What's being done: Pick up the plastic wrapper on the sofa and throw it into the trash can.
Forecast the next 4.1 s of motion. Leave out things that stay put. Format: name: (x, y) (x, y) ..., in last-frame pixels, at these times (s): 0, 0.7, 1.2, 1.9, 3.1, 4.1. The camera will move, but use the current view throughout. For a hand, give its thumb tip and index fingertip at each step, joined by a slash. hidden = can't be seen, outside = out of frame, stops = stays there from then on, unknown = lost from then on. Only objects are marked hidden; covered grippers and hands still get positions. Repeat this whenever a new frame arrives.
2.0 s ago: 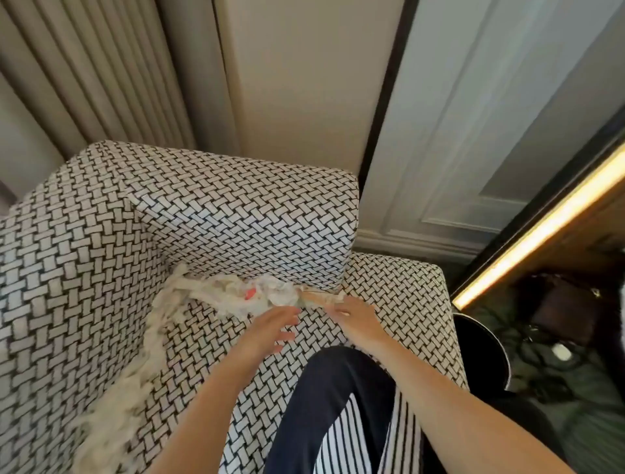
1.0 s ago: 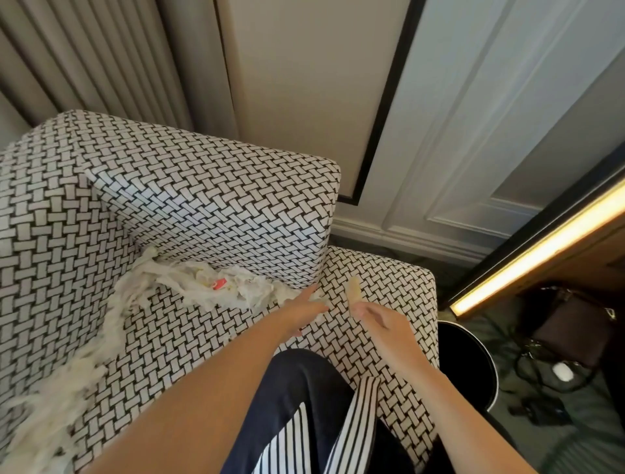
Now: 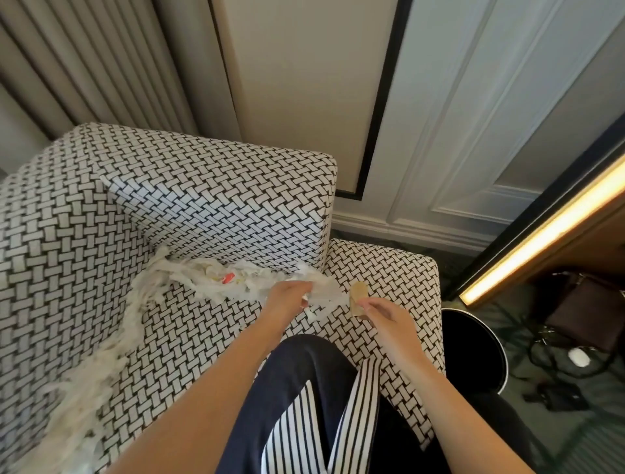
small tan wrapper: (358, 296) hidden hidden (574, 428) hidden hidden
translucent white wrapper: (320, 290) (404, 299) (421, 307) (476, 317) hidden hidden
left hand: (311, 283)/(315, 287) (427, 311)/(423, 307) (443, 322)/(439, 322) (443, 325)/(444, 314) (359, 282)/(361, 279) (265, 304)/(277, 300)
right hand: (361, 305)/(353, 301) (495, 345)/(496, 325) (473, 335)/(475, 312) (493, 331)/(491, 329) (431, 306)/(425, 297) (314, 311)/(305, 275)

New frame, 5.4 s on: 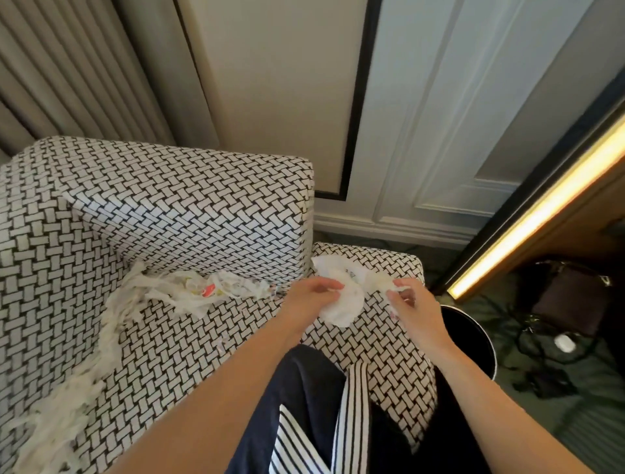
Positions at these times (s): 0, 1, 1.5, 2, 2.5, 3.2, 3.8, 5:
small crumpled white wad: (387, 284) (485, 340) hidden hidden hidden hidden hidden hidden
thin white sheet scrap: (342, 288) (452, 366) (452, 366) hidden hidden hidden hidden hidden
left hand: (338, 297)/(344, 289) (459, 315)/(466, 304) (426, 298)/(433, 292) (292, 290)/(301, 284) (214, 318)/(222, 313) (205, 320)/(215, 312) (133, 376)/(139, 357) outside
right hand: (388, 290)/(390, 280) (492, 340)/(489, 340) (484, 318)/(474, 315) (348, 273)/(344, 266) (248, 311)/(244, 290) (259, 307)/(254, 291) (179, 349)/(168, 341) outside

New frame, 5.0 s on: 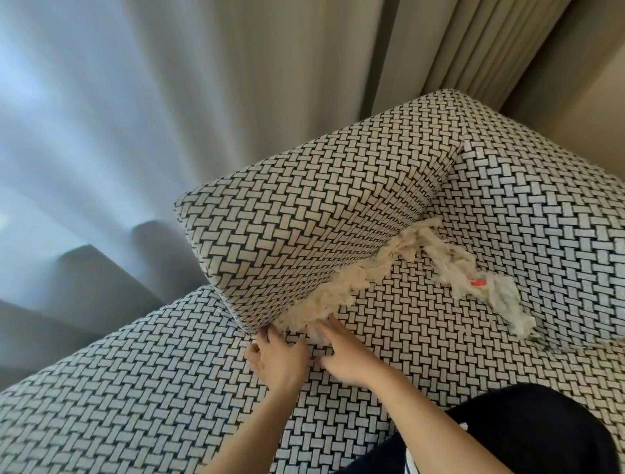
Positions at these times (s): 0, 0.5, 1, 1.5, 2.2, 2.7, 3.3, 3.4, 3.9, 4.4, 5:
large bunch of torn white tissue: (305, 315) (314, 309) (331, 303) (340, 311) (344, 328) (389, 319) (513, 342) (546, 342) outside outside outside
left hand: (297, 340)/(273, 326) (313, 328)/(293, 312) (327, 310)/(313, 298) (373, 327)/(375, 327) (327, 305)/(327, 299) (380, 315)/(385, 290) (508, 326)/(524, 292) (537, 328)/(551, 299) outside outside outside
right hand: (317, 355)/(312, 312) (314, 351)/(312, 312) (354, 315)/(359, 295) (363, 330)/(355, 317) (372, 344)/(364, 333) (391, 329)/(403, 301) (511, 341)/(508, 326) (544, 343)/(540, 329) outside outside outside

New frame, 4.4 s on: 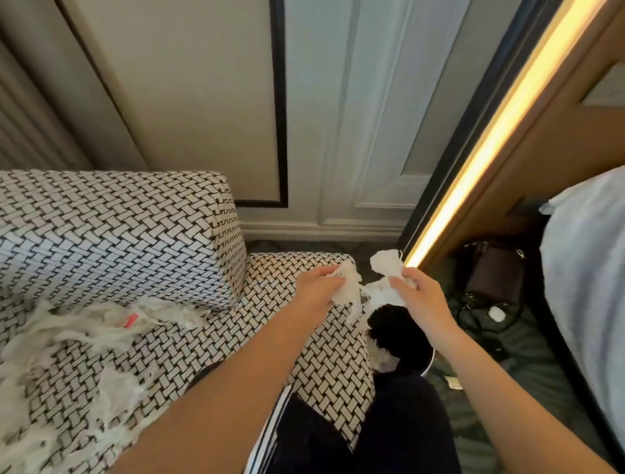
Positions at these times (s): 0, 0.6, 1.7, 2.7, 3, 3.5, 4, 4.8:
large bunch of torn white tissue: (369, 285) (409, 306) (387, 350) stops
ragged white tissue strip: (117, 393) (117, 393) (117, 393) (131, 392) (125, 389) (144, 364) (193, 327) (389, 296)
left hand: (345, 283)/(342, 269) (395, 269)/(391, 269) (263, 293)/(272, 289) (55, 469)/(67, 454) (102, 462)/(88, 428) (142, 418)/(138, 390) (155, 365)/(160, 362) (359, 310)/(362, 305)
right hand: (390, 275)/(396, 267) (431, 299)/(435, 297) (317, 302)/(308, 295) (122, 435)/(114, 400) (107, 405)/(115, 383) (133, 373)/(136, 358) (188, 340)/(181, 325) (401, 307)/(402, 299)

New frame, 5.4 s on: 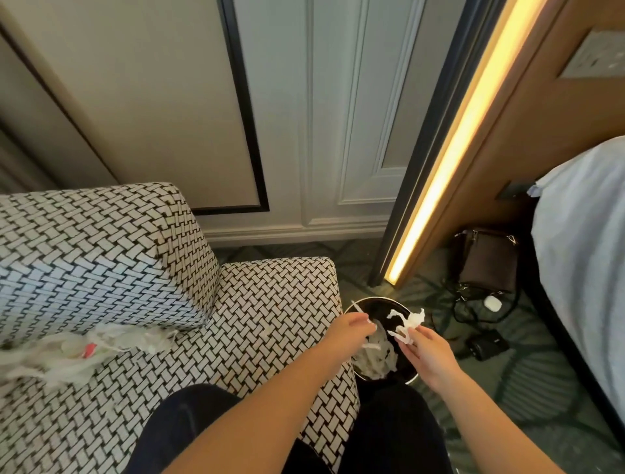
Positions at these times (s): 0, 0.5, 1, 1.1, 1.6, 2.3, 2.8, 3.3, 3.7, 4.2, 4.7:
left hand: (374, 324)/(369, 311) (336, 329)/(340, 318) (210, 325)/(222, 314) (162, 336)/(175, 324) outside outside outside outside outside outside outside
right hand: (409, 330)/(410, 325) (394, 326)/(393, 320) (300, 309)/(296, 310) (250, 323)/(245, 326) (36, 456)/(34, 436) outside outside outside outside outside outside

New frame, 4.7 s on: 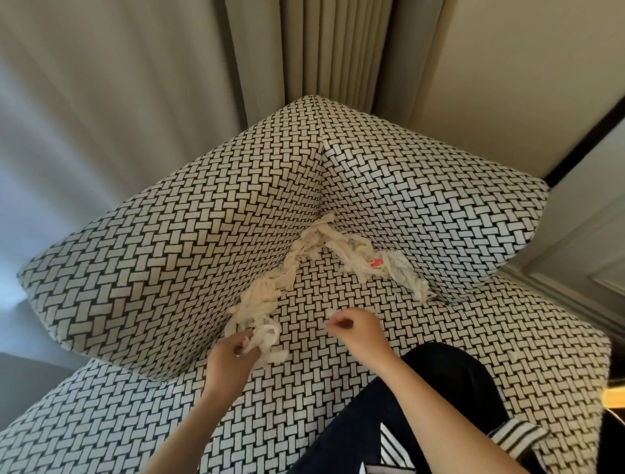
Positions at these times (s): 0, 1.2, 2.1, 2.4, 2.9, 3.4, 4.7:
tangled white tissue shreds: (263, 339) (570, 372) (619, 440) outside (579, 465) (579, 465) hidden
tiny white tissue scrap: (327, 321) outside hidden hidden hidden hidden hidden
left hand: (262, 344)/(258, 333) outside outside outside outside outside (251, 345)/(256, 341)
right hand: (324, 324)/(322, 325) outside outside outside outside outside (270, 341)/(258, 319)

